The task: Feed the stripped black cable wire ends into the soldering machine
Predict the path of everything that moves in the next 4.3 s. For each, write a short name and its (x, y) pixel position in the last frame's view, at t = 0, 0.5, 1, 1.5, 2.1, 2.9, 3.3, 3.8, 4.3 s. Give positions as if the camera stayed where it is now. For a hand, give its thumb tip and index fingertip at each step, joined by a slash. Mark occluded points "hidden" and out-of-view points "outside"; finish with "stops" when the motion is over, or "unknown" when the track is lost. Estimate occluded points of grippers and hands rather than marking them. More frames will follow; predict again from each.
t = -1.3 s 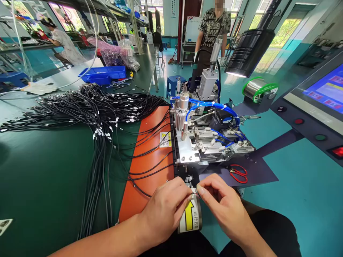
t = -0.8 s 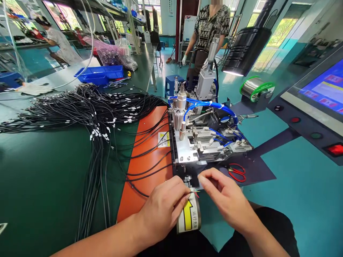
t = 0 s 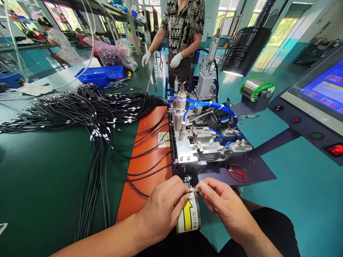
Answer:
black cable with stripped wire ends: (134, 187) (134, 187) (133, 187) (133, 185) (139, 179) (139, 179) (138, 179) (136, 179) (131, 182)
left hand: (187, 194)/(192, 198) (188, 194)/(192, 198) (187, 194)/(192, 197) (176, 189)/(189, 187) (175, 184)/(187, 181) (176, 184)/(186, 181) (176, 184)/(185, 183) (179, 184)/(186, 184) (179, 185)/(186, 184)
right hand: (200, 182)/(202, 197) (199, 183)/(203, 198) (197, 183)/(200, 195) (196, 177)/(197, 187) (193, 171)/(193, 180) (193, 171)/(192, 180) (193, 172)/(192, 182) (194, 176)/(194, 183) (196, 176)/(194, 181)

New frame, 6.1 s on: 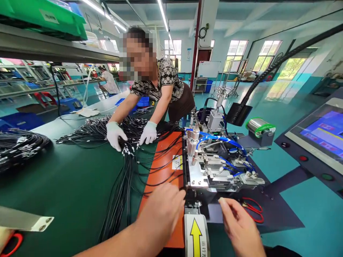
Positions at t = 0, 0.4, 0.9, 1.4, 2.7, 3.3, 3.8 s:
black cable with stripped wire ends: (148, 193) (160, 204) (160, 204) (160, 204) hidden hidden hidden
black cable with stripped wire ends: hidden hidden hidden (173, 244) (156, 197) stops
black cable with stripped wire ends: hidden hidden hidden (169, 249) (154, 206) stops
left hand: (178, 204)/(183, 202) (120, 166)/(121, 163) (126, 148)/(127, 145) (171, 224)/(181, 220) (196, 210)/(198, 216) (195, 208)/(195, 215) (195, 208)/(194, 215)

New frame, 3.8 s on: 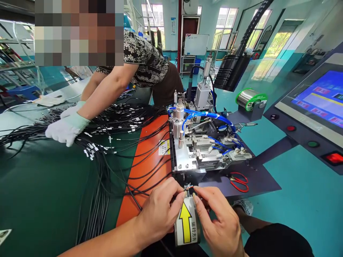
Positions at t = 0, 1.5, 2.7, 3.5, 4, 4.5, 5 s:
left hand: (184, 194)/(183, 201) (182, 196)/(182, 204) (182, 194)/(183, 202) (182, 193)/(181, 201) (182, 194)/(189, 189) (179, 189)/(185, 190) (180, 190)/(185, 190)
right hand: (199, 201)/(193, 189) (193, 196)/(192, 201) (198, 180)/(195, 187) (194, 184)/(193, 197) (196, 183)/(195, 191) stops

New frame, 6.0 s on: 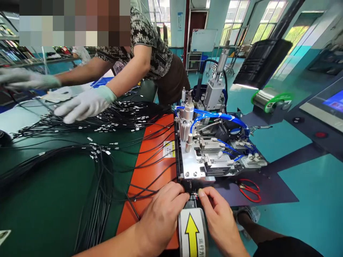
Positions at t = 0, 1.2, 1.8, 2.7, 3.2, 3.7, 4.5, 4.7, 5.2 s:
black cable with stripped wire ends: (141, 188) (141, 183) (141, 184) (140, 186) (149, 170) stops
black cable with stripped wire ends: (133, 208) (134, 206) (134, 207) (135, 207) (137, 214) (139, 209) (138, 205) stops
left hand: (186, 198)/(191, 199) (186, 199)/(191, 199) (186, 200)/(191, 198) (175, 204)/(179, 205) (196, 242)/(202, 241) (200, 232)/(206, 233) (194, 207)/(196, 217) (193, 205)/(195, 213) (193, 204)/(195, 214)
right hand: (201, 188)/(199, 199) (202, 191)/(197, 186) (200, 186)/(198, 194) (208, 239)/(209, 237) unknown

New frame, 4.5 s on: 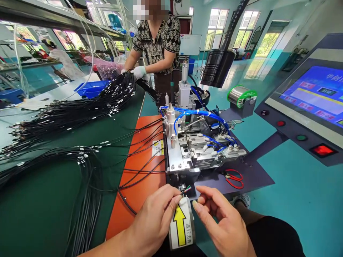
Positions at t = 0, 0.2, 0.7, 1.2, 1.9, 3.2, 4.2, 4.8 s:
right hand: (198, 203)/(195, 190) (194, 204)/(191, 188) (192, 205)/(187, 193) (191, 203)/(187, 190) (189, 204)/(187, 189) (186, 196)/(185, 196) (189, 200)/(186, 196) (190, 191)/(191, 200)

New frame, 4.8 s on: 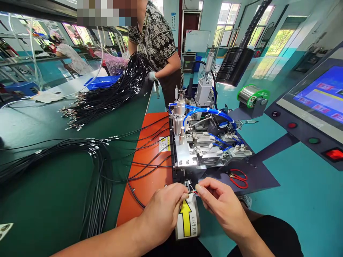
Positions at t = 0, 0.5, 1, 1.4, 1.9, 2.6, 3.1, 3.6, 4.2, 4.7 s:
black cable with stripped wire ends: (135, 196) (133, 189) stops
left hand: (185, 196)/(187, 205) (174, 189)/(184, 190) (170, 189)/(184, 186) (171, 190)/(183, 186) (171, 189)/(182, 187) (174, 191)/(183, 188) (174, 187)/(182, 185) (175, 188)/(184, 186) (176, 189)/(183, 186) (173, 188)/(177, 191)
right hand: (197, 186)/(197, 195) (194, 179)/(193, 189) (193, 177)/(191, 185) (193, 177)/(191, 186) (192, 177)/(192, 187) (194, 182)/(192, 191) (193, 182)/(193, 191) (196, 185)/(188, 178) (195, 180)/(191, 184) (191, 177)/(193, 187)

